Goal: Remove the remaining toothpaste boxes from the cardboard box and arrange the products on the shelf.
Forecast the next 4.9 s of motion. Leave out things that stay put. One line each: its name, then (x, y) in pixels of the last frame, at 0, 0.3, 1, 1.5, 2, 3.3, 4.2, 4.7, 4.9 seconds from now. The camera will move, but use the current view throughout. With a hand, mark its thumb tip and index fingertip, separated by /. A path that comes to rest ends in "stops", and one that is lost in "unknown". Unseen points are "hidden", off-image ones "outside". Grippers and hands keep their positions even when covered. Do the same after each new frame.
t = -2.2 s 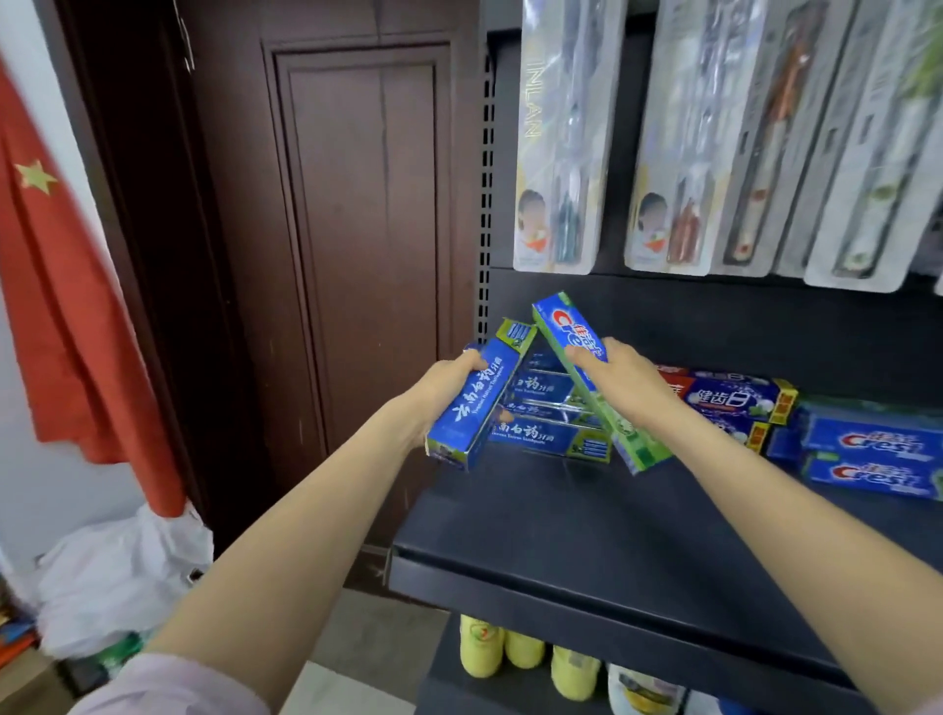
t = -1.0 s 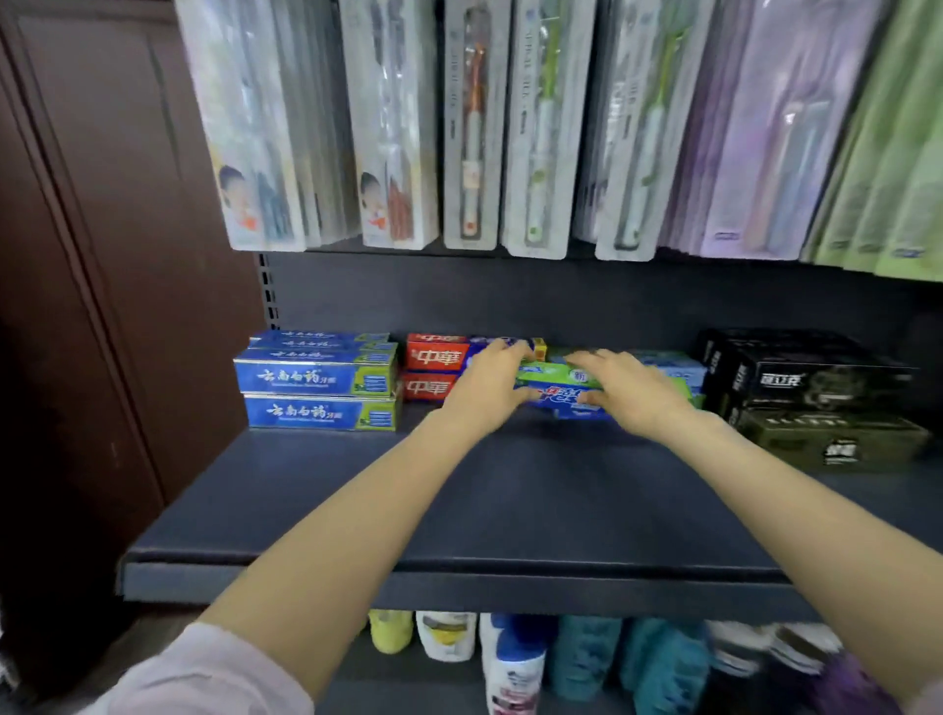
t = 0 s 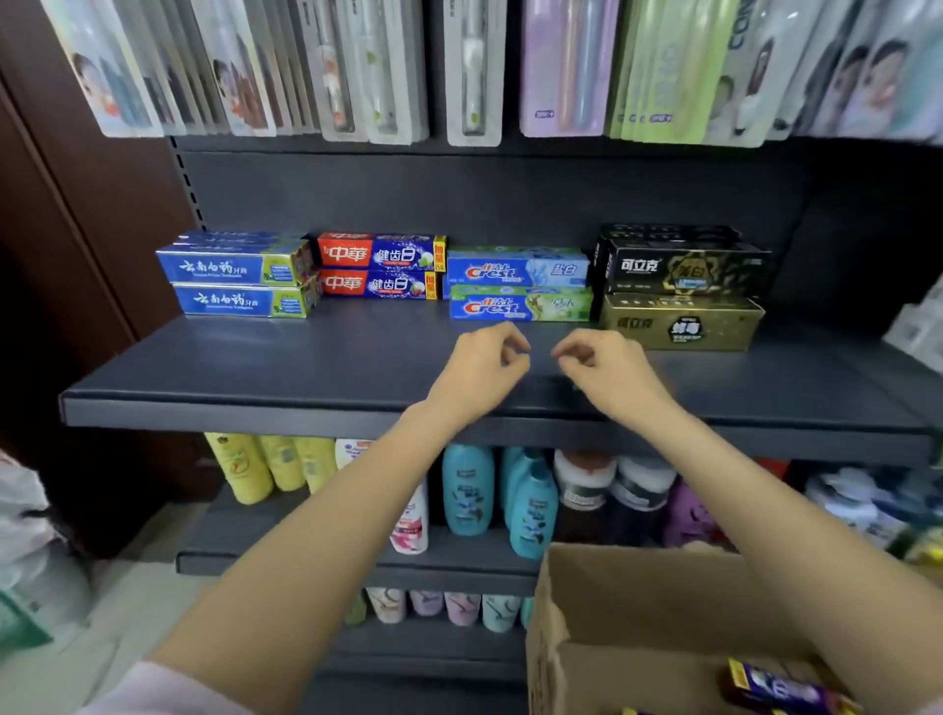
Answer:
red and blue Zhonghua toothpaste box: hidden outside outside (676, 684) (645, 599) (261, 275) (306, 248) (364, 237) (378, 236)
red and blue Zhonghua toothpaste box: (793, 693) (793, 693) (782, 690) (759, 656) (653, 554) (394, 297) stops
left hand: (520, 357)/(524, 352) (649, 483)/(646, 489) outside/(702, 710) (692, 708)/(657, 669) (641, 582)/(626, 559) (294, 247)/(276, 244) (308, 214)/(311, 227) (323, 242)/(338, 209) (338, 230)/(353, 207)
right hand: (565, 357)/(550, 356) (674, 480)/(660, 481) (792, 703)/(775, 685) (769, 652)/(751, 617) (689, 533)/(664, 482) (364, 300)/(356, 253) (294, 247)/(317, 230) (381, 227)/(356, 243) (421, 198)/(405, 222)

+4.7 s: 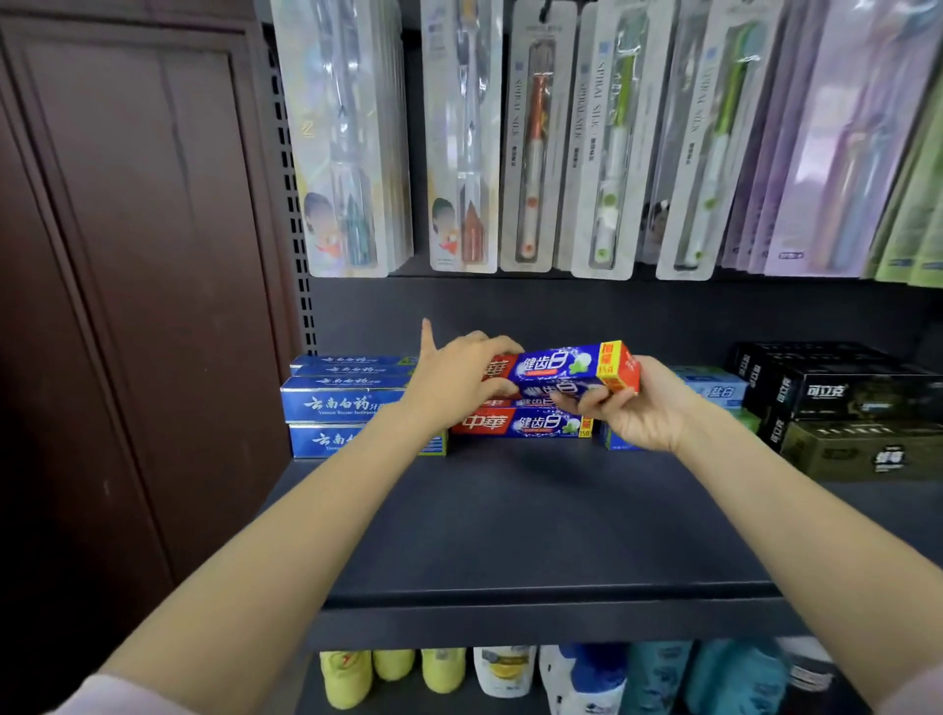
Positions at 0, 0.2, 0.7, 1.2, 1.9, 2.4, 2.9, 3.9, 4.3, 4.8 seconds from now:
red and blue Zhonghua toothpaste box: (553, 369) (549, 364) (521, 386) stops
gold toothpaste box: outside outside outside outside outside outside outside outside outside (922, 452)
left hand: (514, 377)/(520, 339) (521, 361)/(522, 334) (501, 388)/(503, 361) (620, 411)/(617, 393) outside outside outside outside outside/(941, 440) (823, 373)/(832, 412)
right hand: (592, 362)/(551, 377) (618, 328)/(594, 352) (576, 396)/(559, 358) (666, 420)/(660, 402) outside outside outside outside outside (911, 384)/(882, 345)

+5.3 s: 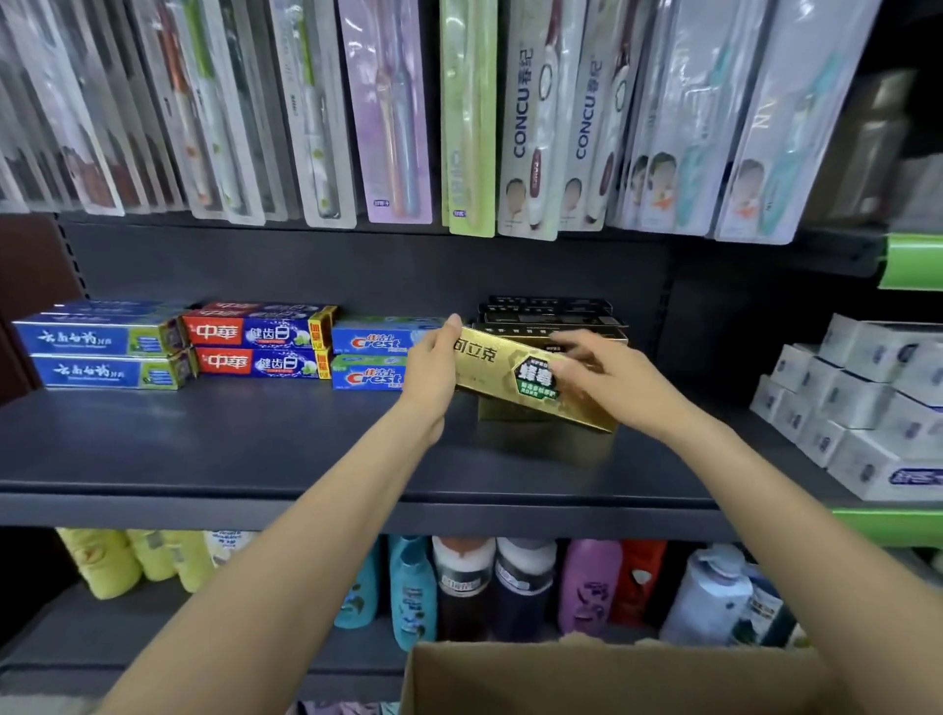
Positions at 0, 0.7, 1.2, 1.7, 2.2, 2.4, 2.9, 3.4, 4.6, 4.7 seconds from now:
gold toothpaste box: (530, 379) (544, 410) (561, 412) stops
black toothpaste box: outside outside outside outside outside outside outside (787, 692) (511, 410) (513, 414)
gold toothpaste box: outside outside outside outside outside outside outside (918, 694) (583, 365) (584, 366)
left hand: (456, 316)/(471, 344) (513, 412)/(475, 377) (567, 424)/(548, 404) outside outside outside outside/(748, 711) (745, 532)/(708, 558) (438, 353)/(450, 367) (439, 354)/(450, 368)
right hand: (550, 358)/(545, 332) (570, 415)/(569, 377) (636, 438)/(622, 438) outside outside outside outside/(840, 712) (836, 569)/(802, 482) (520, 365)/(496, 328) (523, 352)/(502, 321)

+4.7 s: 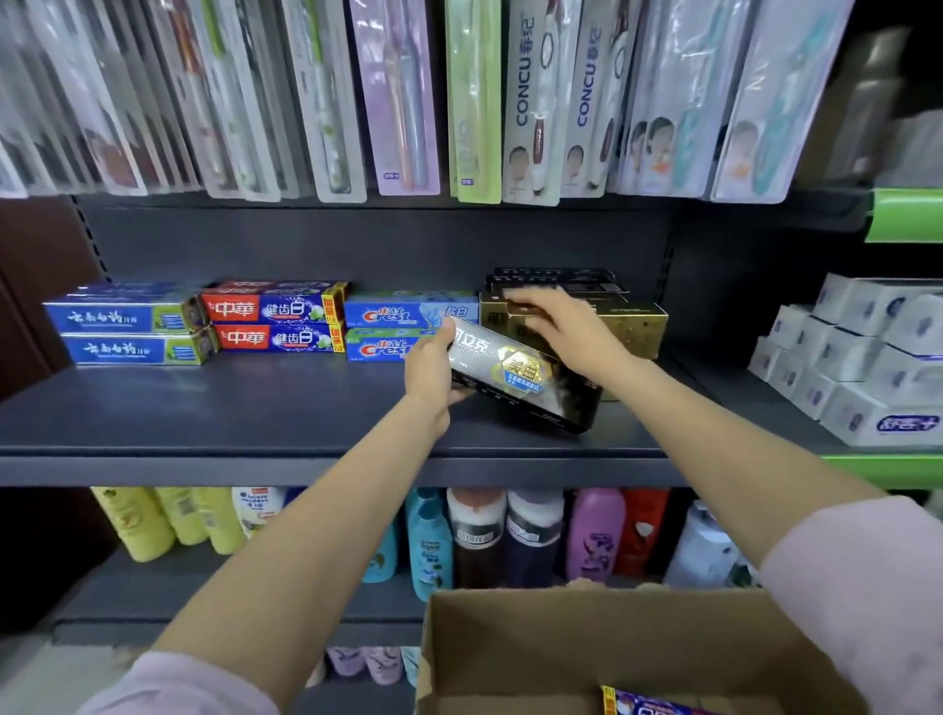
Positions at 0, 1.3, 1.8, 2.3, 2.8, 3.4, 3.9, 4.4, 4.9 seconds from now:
black toothpaste box: (520, 376) (565, 390) (564, 397) stops
gold toothpaste box: (586, 329) (567, 339) stops
red and blue Zhonghua toothpaste box: outside outside outside outside outside (581, 582) (368, 422) (235, 335) (231, 291)
red and blue Zhonghua toothpaste box: (656, 705) (656, 705) (656, 705) outside (706, 680) (675, 588) (448, 407) (267, 321) (275, 319)
left hand: (449, 320)/(460, 335) (562, 413)/(549, 402) (648, 697)/(632, 691) outside outside (661, 686)/(647, 610) (414, 433)/(396, 444) (234, 361)/(217, 345) (230, 308)/(197, 289)
right hand: (529, 317)/(508, 289) (622, 442)/(609, 418) outside/(705, 683) outside/(684, 696) outside/(715, 676) (671, 593)/(660, 552) (427, 383)/(446, 389) (261, 315)/(300, 251) (294, 323)/(309, 293)

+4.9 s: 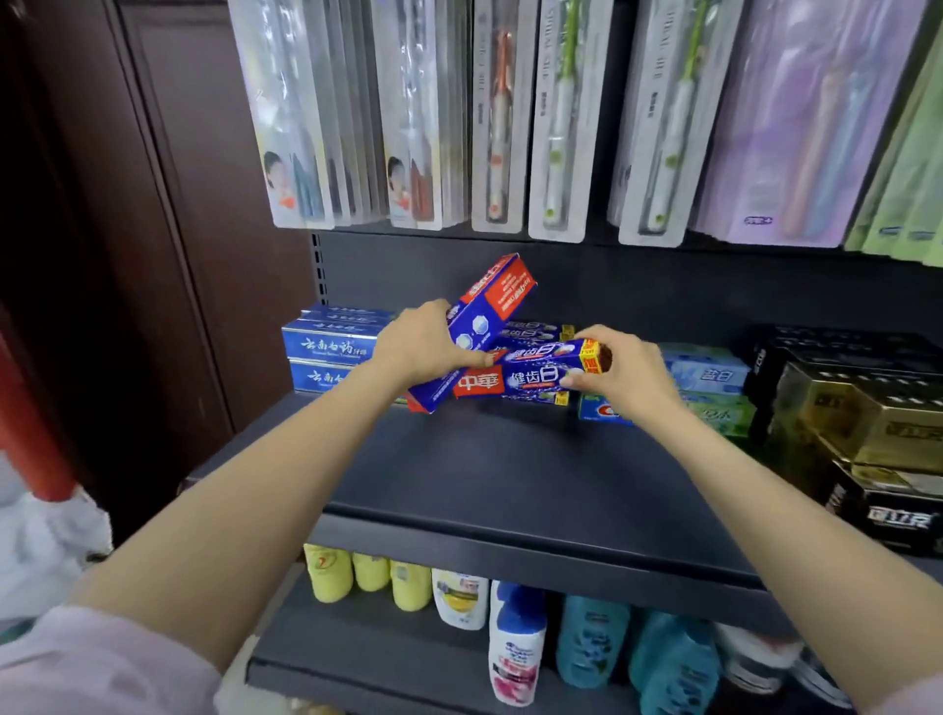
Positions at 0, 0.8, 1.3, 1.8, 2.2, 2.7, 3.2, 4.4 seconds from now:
red and blue Zhonghua toothpaste box: (471, 332) (477, 334) (482, 336) (521, 335) (485, 323) (484, 350) (484, 358) hidden
red and blue Zhonghua toothpaste box: (528, 370) (490, 395) stops
left hand: (499, 358)/(453, 331) (464, 359)/(471, 304) (446, 364)/(445, 307) (468, 321)/(460, 311) (443, 348)/(443, 300) (445, 346)/(455, 319) (451, 344)/(462, 313) outside
right hand: (559, 379)/(571, 344) (523, 288)/(511, 322) (528, 333)/(529, 303) (518, 292)/(522, 276) (459, 332)/(442, 307) (518, 360)/(550, 325) (533, 366)/(554, 329) outside

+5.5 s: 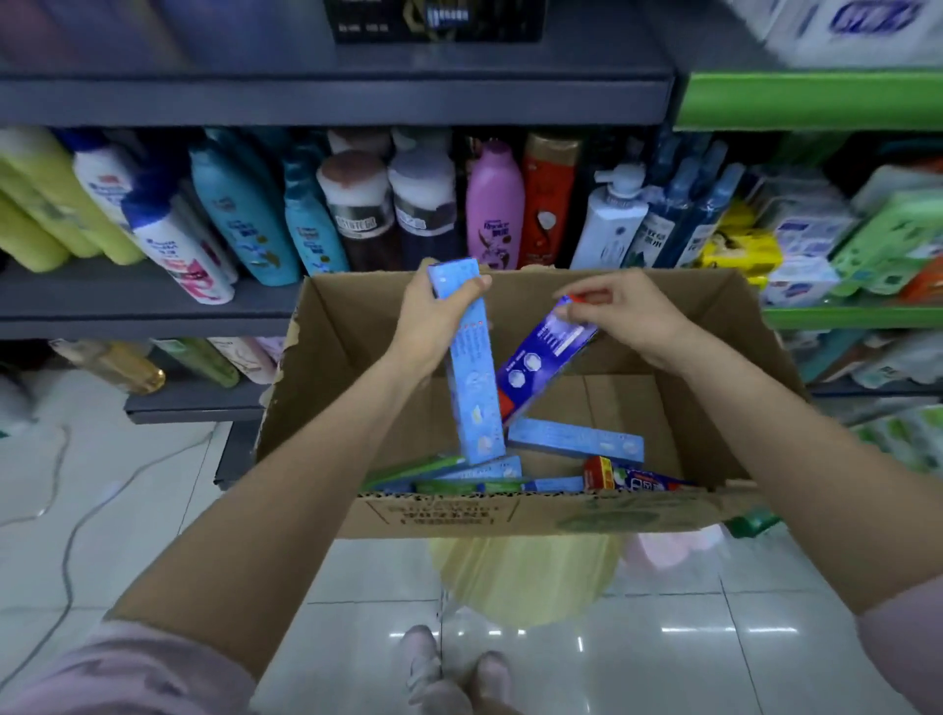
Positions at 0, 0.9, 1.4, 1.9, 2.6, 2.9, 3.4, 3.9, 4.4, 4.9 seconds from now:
red and blue Zhonghua toothpaste box: (542, 358) outside outside outside outside stops
light blue Crest toothpaste box: (470, 361) outside outside outside outside outside outside outside outside outside
left hand: (487, 282)/(467, 282) outside outside outside outside outside outside outside outside outside
right hand: (556, 312)/(553, 300) outside outside outside outside outside outside outside outside outside

